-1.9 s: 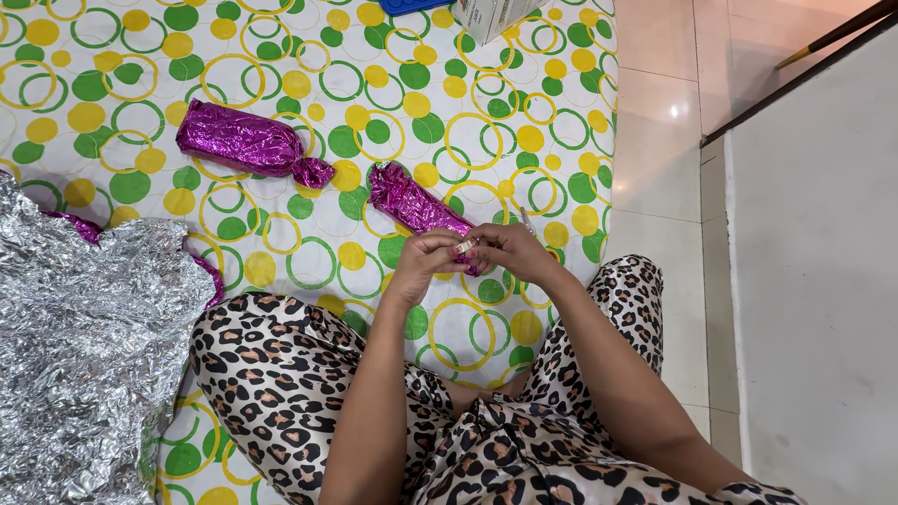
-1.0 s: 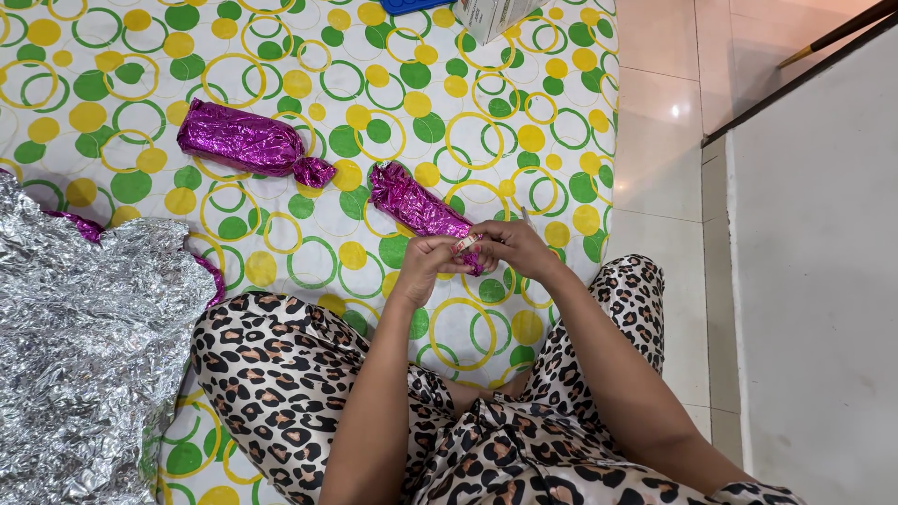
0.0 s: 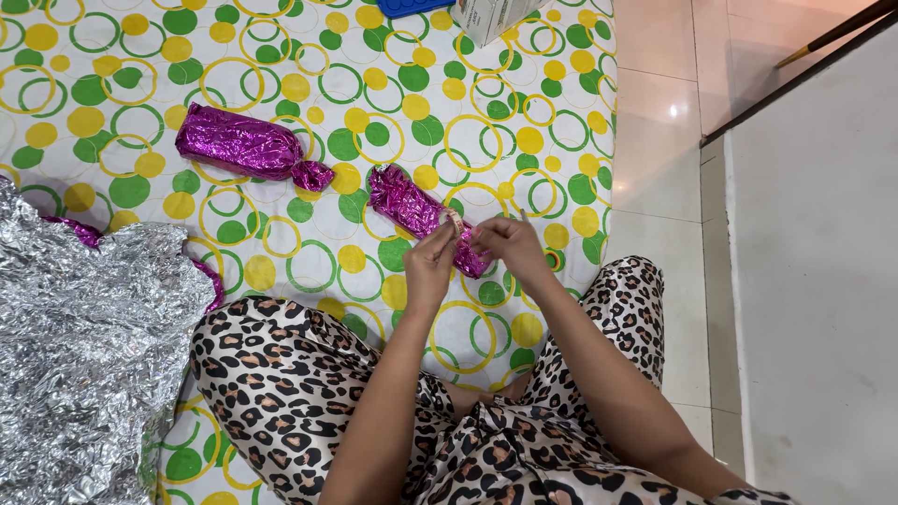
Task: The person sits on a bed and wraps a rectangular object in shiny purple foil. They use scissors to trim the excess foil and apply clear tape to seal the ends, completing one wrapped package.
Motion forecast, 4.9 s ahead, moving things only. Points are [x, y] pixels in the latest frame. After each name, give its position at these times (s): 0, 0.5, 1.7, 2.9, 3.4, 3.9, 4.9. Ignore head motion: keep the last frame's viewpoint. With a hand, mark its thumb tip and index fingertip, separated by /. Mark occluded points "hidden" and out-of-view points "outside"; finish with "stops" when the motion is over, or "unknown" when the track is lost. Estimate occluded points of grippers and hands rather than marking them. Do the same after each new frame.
small roll of clear tape: [452, 222] [457, 221] [460, 227] [455, 272] [461, 278] [460, 280] [449, 273]
scissors with yellow-green and orange handles: [526, 222] [526, 222] [526, 222] [526, 222] [526, 222] [534, 251] [491, 287]
left hand: [456, 239]/[456, 222] [446, 247]/[461, 225] [448, 234]/[430, 231] [459, 264]/[479, 254] [473, 254]/[477, 257] [469, 248]/[474, 253] [460, 244]/[465, 249]
right hand: [481, 229]/[473, 232] [481, 230]/[470, 236] [480, 233]/[476, 238] [503, 252]/[500, 255] [525, 248]/[531, 246] [530, 268]/[546, 251] [496, 308]/[481, 291]

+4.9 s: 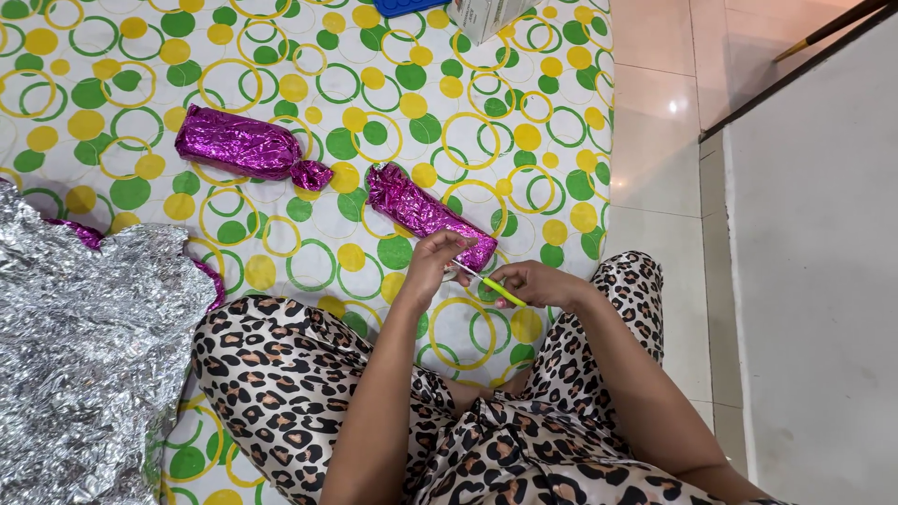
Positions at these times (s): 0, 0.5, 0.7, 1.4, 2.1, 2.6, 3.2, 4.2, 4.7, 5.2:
purple foil-wrapped package: [427, 216] [427, 216] [427, 216] [427, 216] [427, 216] [424, 217] [496, 217] [500, 232] [504, 234] [494, 235]
small roll of clear tape: [449, 271] [441, 268] [442, 272] [445, 275] [423, 270] [408, 265] stops
scissors with yellow-green and orange handles: [491, 285] [537, 237] [528, 240] [530, 248] [533, 258] stops
left hand: [460, 242]/[464, 246] [449, 232]/[452, 240] [452, 239]/[457, 247] [454, 248]/[460, 254] [423, 234]/[393, 223] [442, 263]/[469, 223] [486, 256]/[492, 190] [499, 268]/[478, 182] [500, 270]/[505, 214] [495, 270]/[493, 215]
right hand: [497, 306]/[482, 288] [534, 259]/[548, 255] [520, 258]/[532, 253] [471, 258]/[461, 242] [507, 224]/[505, 222] [519, 225]/[515, 224] [552, 219]/[548, 226] [510, 218]/[506, 221] [510, 216]/[509, 224] [509, 219]/[505, 229]

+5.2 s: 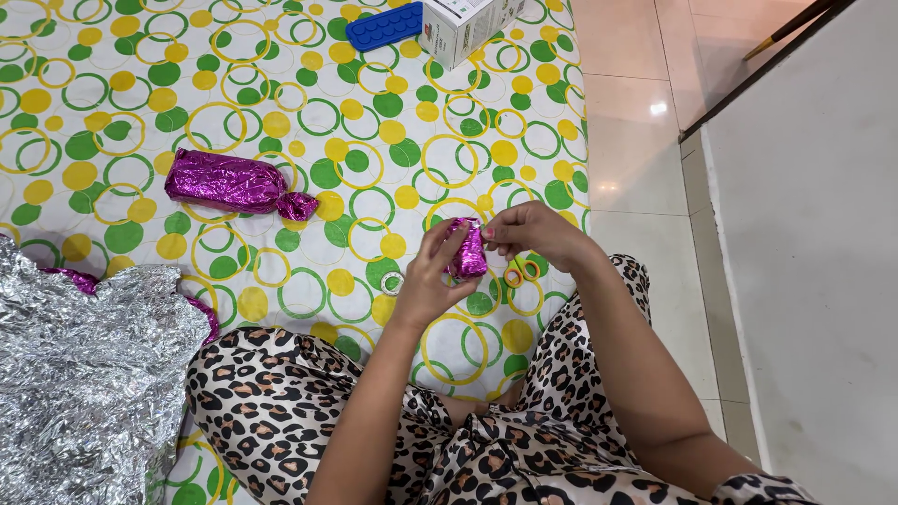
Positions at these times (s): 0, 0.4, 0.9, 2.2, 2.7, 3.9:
purple foil-wrapped package: [467, 248] [467, 249] [455, 248] [489, 229] [486, 242] [495, 257]
left hand: [480, 280]/[471, 227] [477, 280]/[468, 228] [468, 277]/[450, 224] [433, 254]/[448, 250] [471, 247]/[430, 219] [491, 257]/[462, 198]
right hand: [488, 230]/[485, 240] [478, 234]/[487, 246] [468, 246]/[483, 258] [493, 228]/[504, 202] [498, 219]/[502, 200] [514, 183]/[500, 180]

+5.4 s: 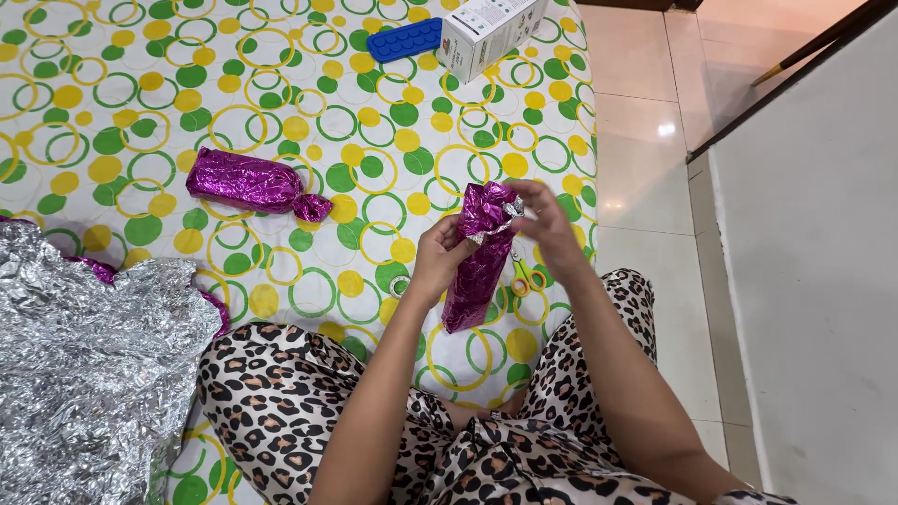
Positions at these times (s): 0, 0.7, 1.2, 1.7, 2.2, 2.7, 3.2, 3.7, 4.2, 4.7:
left hand: [479, 239]/[477, 221] [479, 244]/[477, 221] [479, 242]/[477, 220] [480, 242]/[477, 221] [481, 242]/[479, 221] [479, 241]/[475, 214] [474, 222]/[478, 219] [466, 220]/[472, 215] stops
right hand: [512, 225]/[515, 194] [512, 221]/[513, 217] [530, 198]/[533, 201] [502, 203]/[510, 199] [500, 229]/[501, 217] [530, 183]/[533, 179] [498, 226]/[496, 215] [518, 186]/[512, 167] [488, 214]/[485, 210] [499, 209]/[500, 204]

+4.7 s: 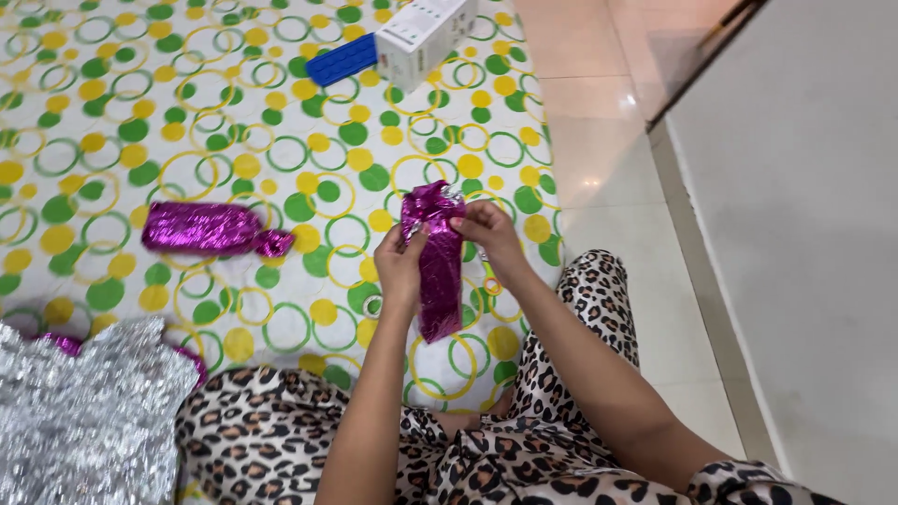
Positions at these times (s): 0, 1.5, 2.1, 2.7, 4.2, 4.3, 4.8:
purple foil-wrapped package: [438, 260] [449, 256] [450, 262] [454, 267] stops
left hand: [426, 229]/[425, 224] [425, 234]/[414, 220] [437, 233]/[437, 229] [444, 236]/[442, 227] [423, 231]/[426, 233] [418, 232]/[426, 232] [439, 228]/[427, 201]
right hand: [456, 220]/[457, 215] [461, 223]/[464, 207] [455, 231]/[456, 218] [455, 236]/[455, 218] [462, 236]/[450, 222] [465, 234]/[451, 224] [470, 221]/[470, 199]

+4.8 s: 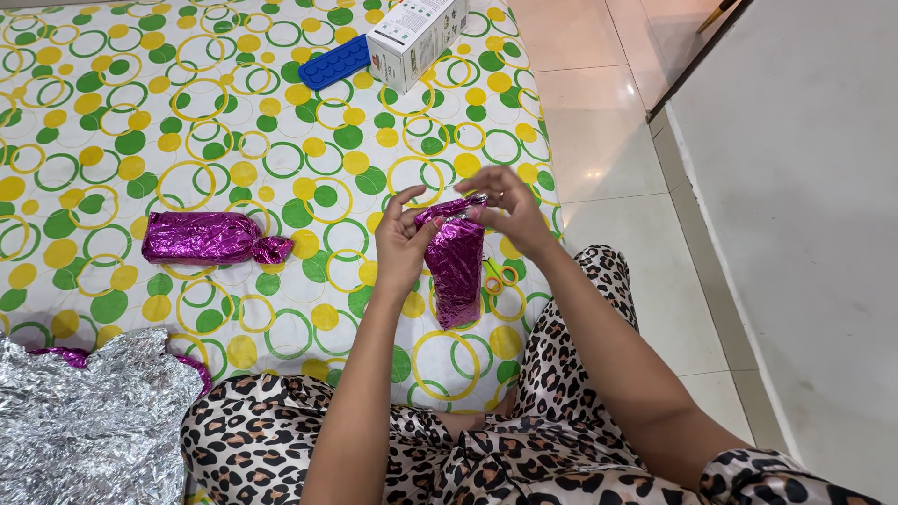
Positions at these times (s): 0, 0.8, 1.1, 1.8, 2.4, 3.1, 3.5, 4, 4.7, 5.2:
left hand: [437, 222]/[424, 195] [430, 222]/[436, 220] [441, 221]/[426, 191] [441, 238]/[430, 202] [436, 230]/[435, 215] [431, 232]/[431, 224] [437, 229]/[436, 227] [443, 243]/[444, 239] [443, 240]/[432, 197] [445, 235]/[448, 214]
right hand: [468, 213]/[467, 191] [467, 223]/[458, 216] [465, 219]/[457, 215] [461, 214]/[456, 204] [460, 211]/[457, 200] [454, 212]/[453, 202] [454, 213]/[450, 204] [453, 213]/[450, 203] [456, 225]/[451, 223] [446, 218]/[444, 209]

